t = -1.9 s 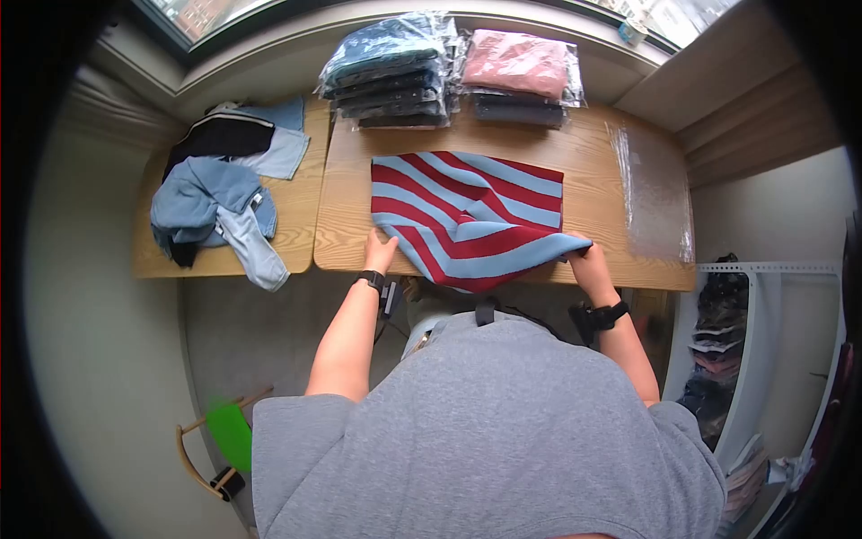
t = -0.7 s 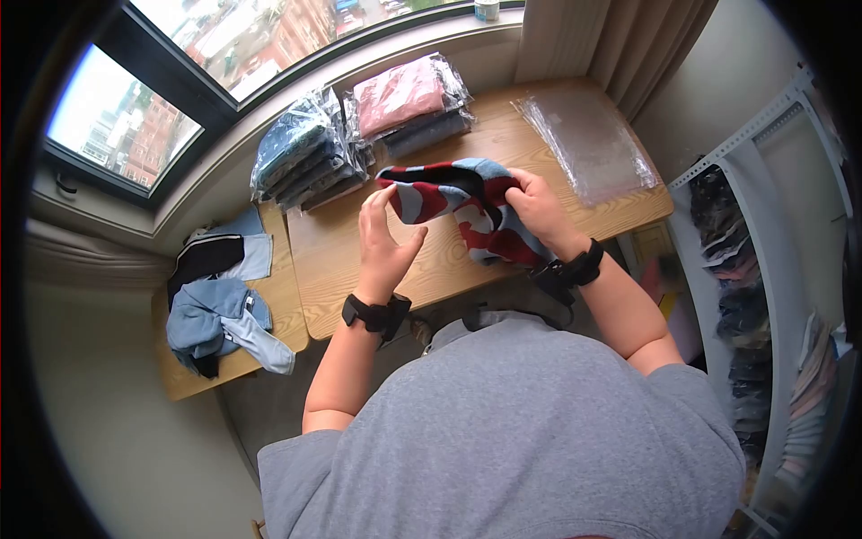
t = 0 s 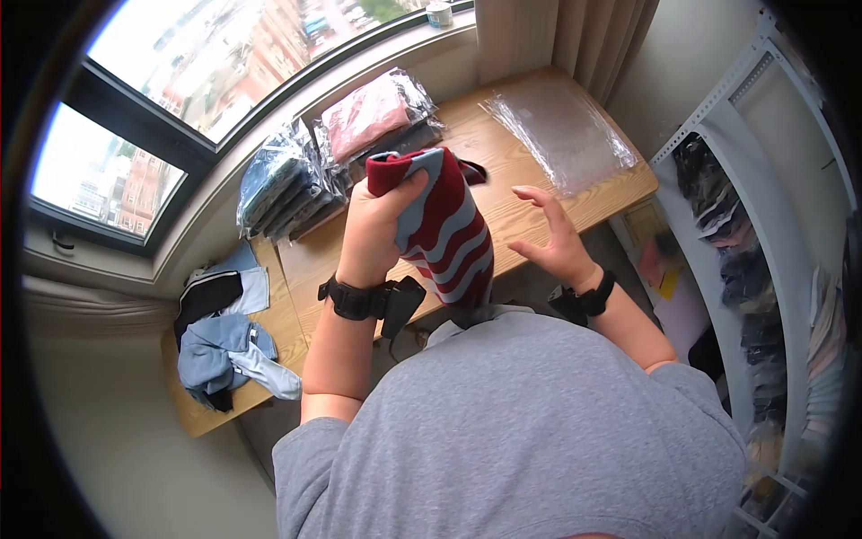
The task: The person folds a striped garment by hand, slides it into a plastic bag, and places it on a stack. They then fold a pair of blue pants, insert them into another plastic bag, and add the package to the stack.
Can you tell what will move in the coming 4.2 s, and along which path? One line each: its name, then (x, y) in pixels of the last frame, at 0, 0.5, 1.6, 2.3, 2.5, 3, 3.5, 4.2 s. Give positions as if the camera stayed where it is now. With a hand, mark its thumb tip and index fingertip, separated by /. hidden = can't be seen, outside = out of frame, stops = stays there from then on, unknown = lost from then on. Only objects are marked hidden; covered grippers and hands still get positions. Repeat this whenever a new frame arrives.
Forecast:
red and blue striped garment: (442, 226) (493, 272) (441, 172) (433, 194) (430, 187) (434, 181) (421, 175) (447, 233)
left hand: (417, 174)/(423, 161) (448, 330)/(450, 296) (307, 161)/(295, 106) (296, 168)/(285, 163) (293, 176)/(285, 174) (257, 145)/(260, 124) (258, 220)/(264, 193) (382, 285)/(382, 278)
right hand: (512, 242)/(521, 191) (508, 212)/(500, 176) (573, 84)/(560, 57) (570, 89)/(564, 79) (586, 108)/(579, 95) (575, 59)/(556, 28) (603, 141)/(590, 127) (558, 249)/(548, 246)

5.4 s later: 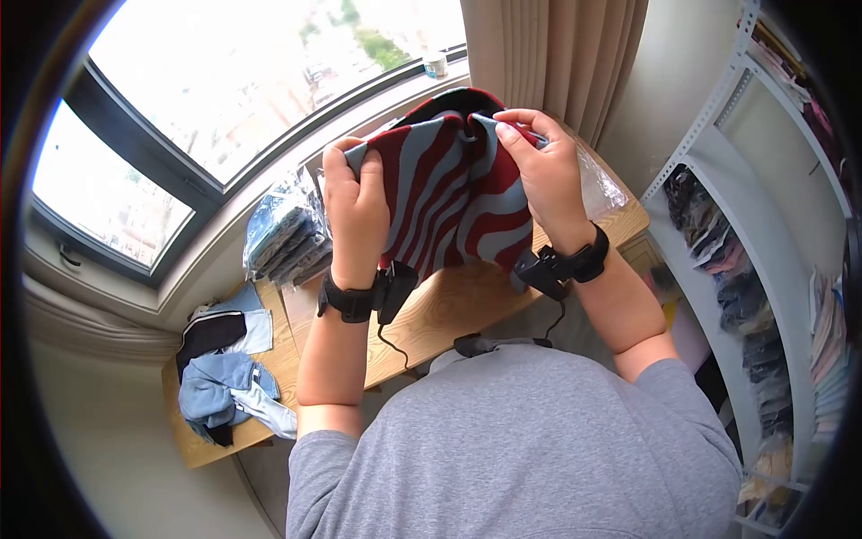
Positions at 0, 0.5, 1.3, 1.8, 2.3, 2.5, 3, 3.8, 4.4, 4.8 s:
red and blue striped garment: (444, 189) (446, 235) (477, 239) (450, 252) (459, 249) (451, 262) (413, 245) (361, 283) (383, 304) (377, 307)
left hand: (370, 153)/(363, 143) (281, 203)/(280, 184) (420, 171)/(422, 150) (437, 176)/(451, 166) (414, 235)/(402, 157) (436, 214)/(421, 146) (366, 195)/(378, 160) (236, 254)/(228, 218) (274, 324)/(274, 320) (342, 366)/(332, 346)
right hand: (502, 127)/(498, 120) (599, 159)/(590, 155) (449, 169)/(444, 146) (443, 184)/(443, 144) (451, 170)/(467, 170) (427, 190)/(455, 179) (482, 287)/(473, 252) (473, 296)/(472, 287) (452, 234)/(454, 225) (451, 295)/(443, 281)

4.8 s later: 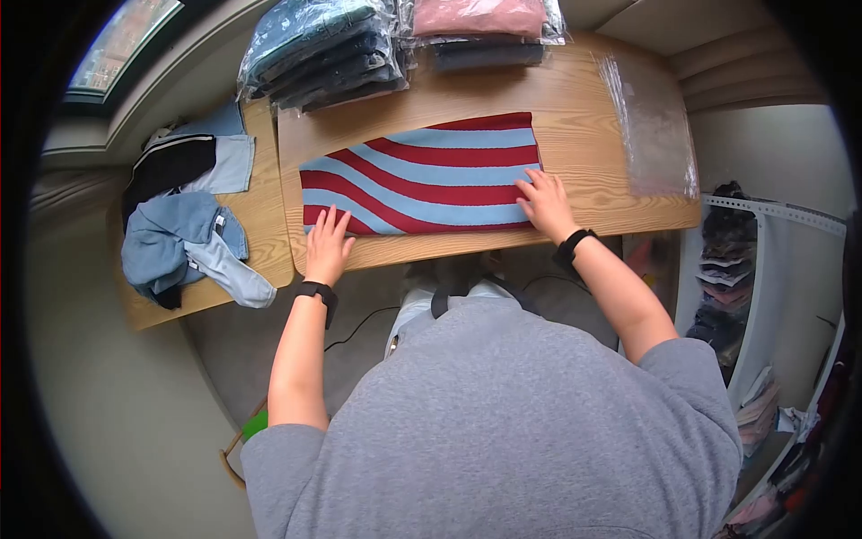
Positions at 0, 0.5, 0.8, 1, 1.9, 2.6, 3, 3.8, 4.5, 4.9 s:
red and blue striped garment: (424, 178) (430, 182) (431, 182) (432, 180) (487, 179) (504, 179) (495, 185) stops
left hand: (350, 240)/(343, 210) (352, 256)/(351, 221) (349, 257)/(350, 221) (349, 255)/(350, 222) (521, 124)/(518, 117) (513, 161)/(512, 156) (528, 144)/(548, 137) (532, 160)/(534, 154) (535, 140)/(534, 131) (524, 141)/(529, 131)
right hand: (522, 200)/(519, 180) (546, 220)/(551, 216) (545, 206)/(547, 205) (544, 209)/(548, 209) (546, 223)/(554, 211) (547, 233)/(550, 216) (543, 234)/(549, 218) (543, 234)/(549, 218) (541, 231)/(546, 219) (542, 227)/(544, 229)

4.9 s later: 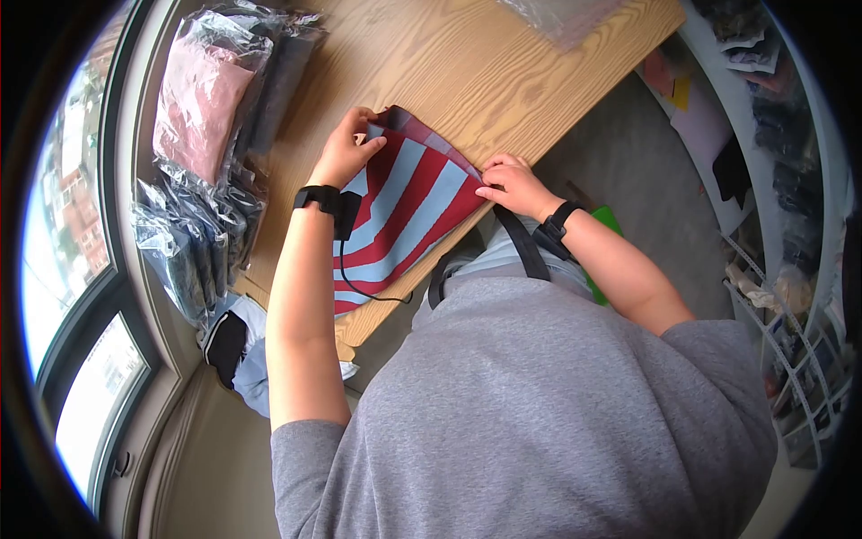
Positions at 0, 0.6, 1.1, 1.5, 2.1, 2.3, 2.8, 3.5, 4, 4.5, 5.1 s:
red and blue striped garment: (393, 210) (398, 206) (392, 204) (390, 207) (388, 207) (391, 207) (401, 206) (389, 216) (395, 225) (388, 231) (382, 231)
left hand: (378, 141)/(374, 121) (406, 143)/(393, 127) (370, 133)/(365, 131) (394, 143)/(379, 124) (331, 141)/(330, 148) (367, 142)/(367, 142) (400, 127)/(389, 124) (316, 285)/(304, 275) (319, 288)/(314, 289) stops

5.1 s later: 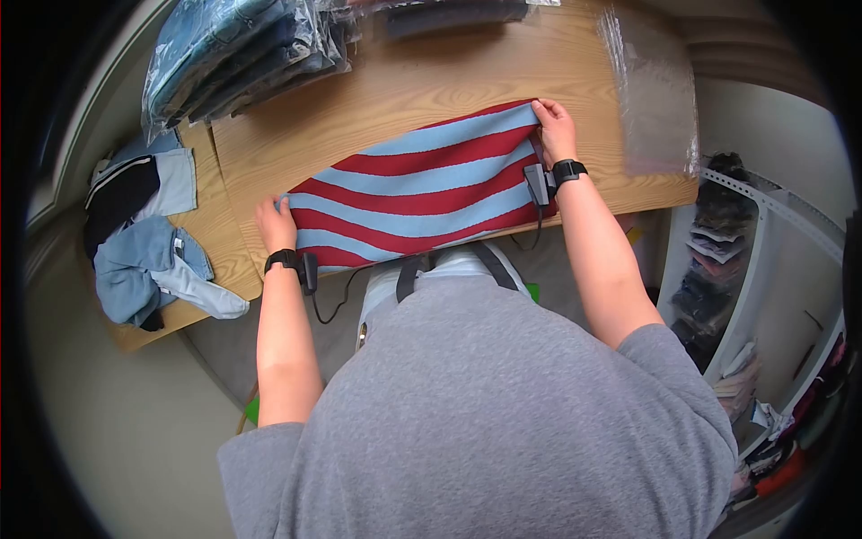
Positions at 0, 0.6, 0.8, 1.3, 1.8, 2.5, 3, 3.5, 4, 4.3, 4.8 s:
red and blue striped garment: (420, 189) (407, 192) (394, 154) (391, 143) (391, 146) (386, 155) (378, 166) (382, 164) (377, 167) (377, 162) (404, 144)
left hand: (285, 199)/(276, 198) (278, 210)/(266, 209) (239, 212)/(232, 206) (288, 255)/(281, 239) (280, 238)/(273, 244) (289, 230)/(273, 240) (275, 253)/(270, 237) (282, 256)/(276, 240) (278, 253)/(265, 232) (300, 256)/(263, 211) (405, 188)/(390, 157)
right hand: (534, 102)/(532, 100) (486, 112)/(491, 110) (534, 97)/(538, 96) (546, 171)/(551, 170) (507, 157)/(521, 166) (509, 169)/(521, 175) (430, 213)/(412, 180) (433, 205)/(416, 172) (461, 164)/(457, 126) (366, 214)/(343, 181) (404, 134)/(401, 143)

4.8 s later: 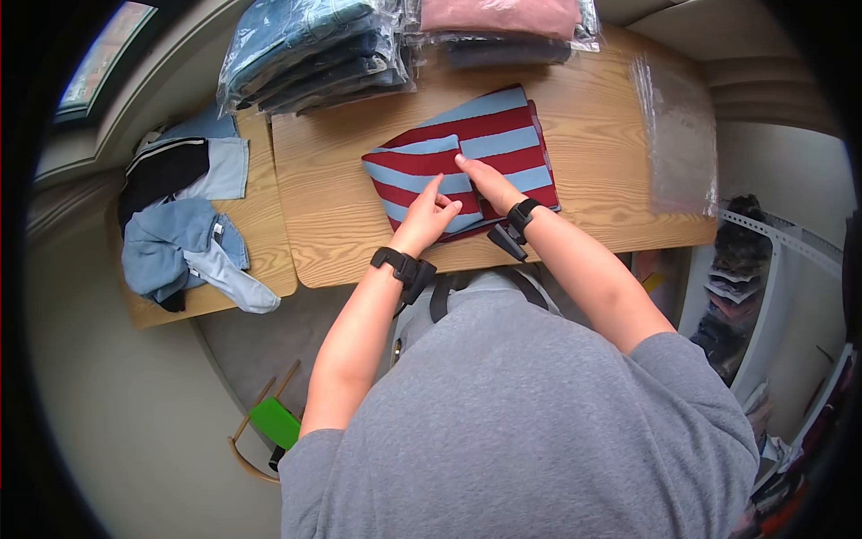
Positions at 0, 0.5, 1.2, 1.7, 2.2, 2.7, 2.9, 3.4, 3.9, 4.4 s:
red and blue striped garment: (458, 164) (437, 165) (435, 174) (429, 175) (420, 163) (372, 188) (374, 190) (405, 190) (391, 193) (378, 193)
left hand: (455, 204)/(444, 175) (455, 231)/(445, 199) (428, 219)/(415, 203) (413, 264)/(410, 257) (401, 221)/(352, 181) (284, 241)/(261, 230) (356, 236)/(345, 206) (400, 239)/(394, 206) (306, 236)/(286, 238) (307, 235)/(294, 215)
right hand: (459, 155)/(453, 165) (344, 222)/(337, 180) (480, 170)/(479, 168) (478, 167)/(487, 167) (363, 189)/(363, 170) (484, 171)/(508, 159) (467, 186)/(487, 180) (508, 186)/(511, 173) (374, 195)/(362, 167) unknown

